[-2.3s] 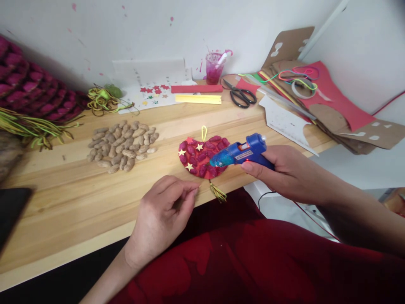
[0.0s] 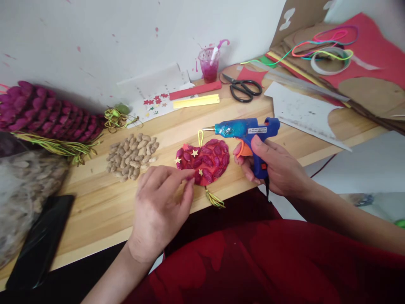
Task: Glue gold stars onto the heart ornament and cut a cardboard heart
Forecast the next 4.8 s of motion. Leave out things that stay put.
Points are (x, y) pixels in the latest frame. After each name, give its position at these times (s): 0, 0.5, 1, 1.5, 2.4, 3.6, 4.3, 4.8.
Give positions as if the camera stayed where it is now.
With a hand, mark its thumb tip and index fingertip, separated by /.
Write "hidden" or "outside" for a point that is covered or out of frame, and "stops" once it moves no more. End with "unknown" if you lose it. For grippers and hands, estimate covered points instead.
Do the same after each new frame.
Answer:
left hand: (187, 181)/(192, 173) (195, 174)/(194, 176) (192, 172)/(191, 175) (194, 172)/(191, 174) (197, 184)/(202, 176) (194, 186)/(203, 177) (188, 167)/(189, 168) (186, 161)/(188, 163)

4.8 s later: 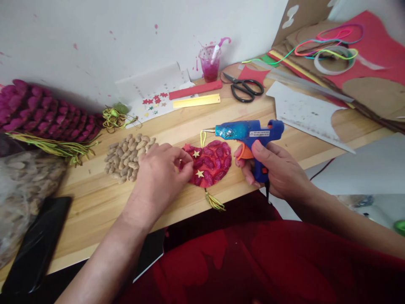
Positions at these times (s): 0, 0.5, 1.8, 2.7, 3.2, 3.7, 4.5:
red and magenta heart ornament: (206, 163) (206, 163) (206, 163) (200, 176) (184, 205) (186, 211) (187, 218)
small gold star: (200, 174) (200, 174) (200, 174) (194, 183) (173, 206) (173, 213) (180, 222)
left hand: (186, 163)/(188, 165) (149, 153)/(148, 163) (186, 189)/(194, 177) (194, 215)/(192, 216) (160, 232)/(167, 217) (155, 238)/(160, 237) (184, 249)/(185, 242)
right hand: (253, 142)/(247, 161) (253, 141)/(247, 160) (251, 142)/(245, 160) (248, 141)/(241, 155) (247, 147)/(248, 157) (250, 145)/(246, 157) (249, 155)/(251, 160)

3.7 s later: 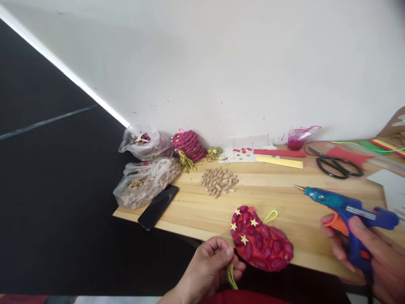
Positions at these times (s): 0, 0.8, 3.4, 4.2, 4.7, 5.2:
red and magenta heart ornament: (261, 242) (259, 251) (183, 136) stops
small gold star: (244, 240) (247, 254) hidden hidden hidden hidden
left hand: (232, 248)/(227, 254) (252, 277)/(244, 278) (177, 144)/(176, 148) (219, 161)/(218, 168) unknown
right hand: (342, 219)/(334, 230) (343, 224)/(344, 232) (337, 214)/(329, 227) (343, 215)/(327, 220) (342, 213)/(329, 220) (341, 213)/(326, 219)

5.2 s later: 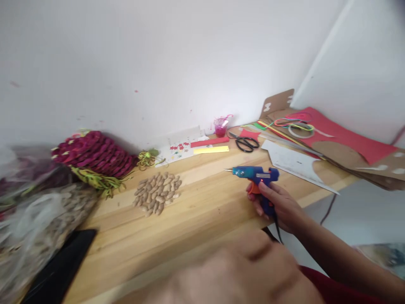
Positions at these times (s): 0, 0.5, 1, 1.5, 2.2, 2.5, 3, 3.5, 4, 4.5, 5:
blue hot glue gun: (259, 176) (261, 173) (260, 173) (273, 163) (289, 153) (315, 151) (293, 162) stops
right hand: (258, 182)/(251, 189) (262, 179)/(253, 188) (259, 182)/(251, 189) (277, 188)/(268, 177) (296, 181)/(283, 167) (321, 172)/(304, 157) (313, 169)/(296, 153) (311, 168)/(296, 154) (312, 168)/(298, 156) (299, 132)/(296, 134) (271, 119)/(271, 115)

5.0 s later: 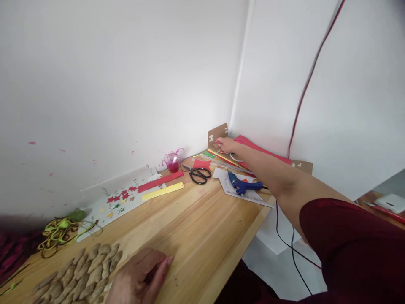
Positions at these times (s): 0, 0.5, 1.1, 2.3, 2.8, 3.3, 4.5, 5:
cardboard piece with heart outline: hidden hidden hidden hidden hidden (230, 125) (106, 227) (139, 201)
left hand: (169, 262)/(166, 272) (168, 260)/(164, 270) (168, 260)/(165, 268) (170, 251)/(166, 265) (170, 253)/(163, 264) (154, 250)/(154, 252) (96, 239)/(95, 223) (97, 235)/(94, 225)
right hand: (216, 147)/(216, 144) (219, 154)/(222, 146) (224, 149)/(225, 145) unknown

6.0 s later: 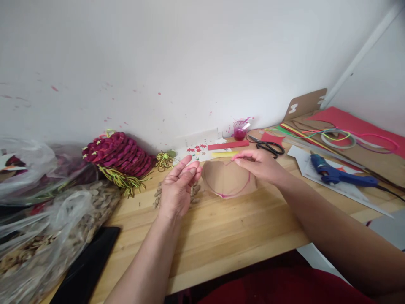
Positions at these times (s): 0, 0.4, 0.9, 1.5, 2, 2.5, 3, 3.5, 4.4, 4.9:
cardboard piece with heart outline: (227, 177) (230, 194) (230, 194) (230, 194) (230, 194) (228, 186) (231, 194) (214, 159) (194, 145) (197, 167)
black scissors: (267, 147) (267, 147) (267, 147) (267, 147) (267, 147) (267, 147) (267, 147) (260, 146) (242, 151) (236, 157)
left hand: (196, 168)/(189, 158) (210, 174)/(205, 165) (215, 178)/(214, 169) (216, 179)/(216, 170) (219, 180)/(219, 168) (210, 181)/(205, 168) (218, 183)/(202, 165) (197, 168)/(194, 166) (192, 166)/(186, 163) (201, 165)/(198, 161)
right hand: (235, 160)/(232, 161) (228, 167)/(226, 160) (223, 176)/(220, 175) (219, 182)/(221, 176) (221, 177)/(223, 176) (237, 198)/(238, 173) (232, 194)/(231, 170) (263, 154)/(262, 149) (221, 154)/(225, 161) (219, 162)/(225, 166)

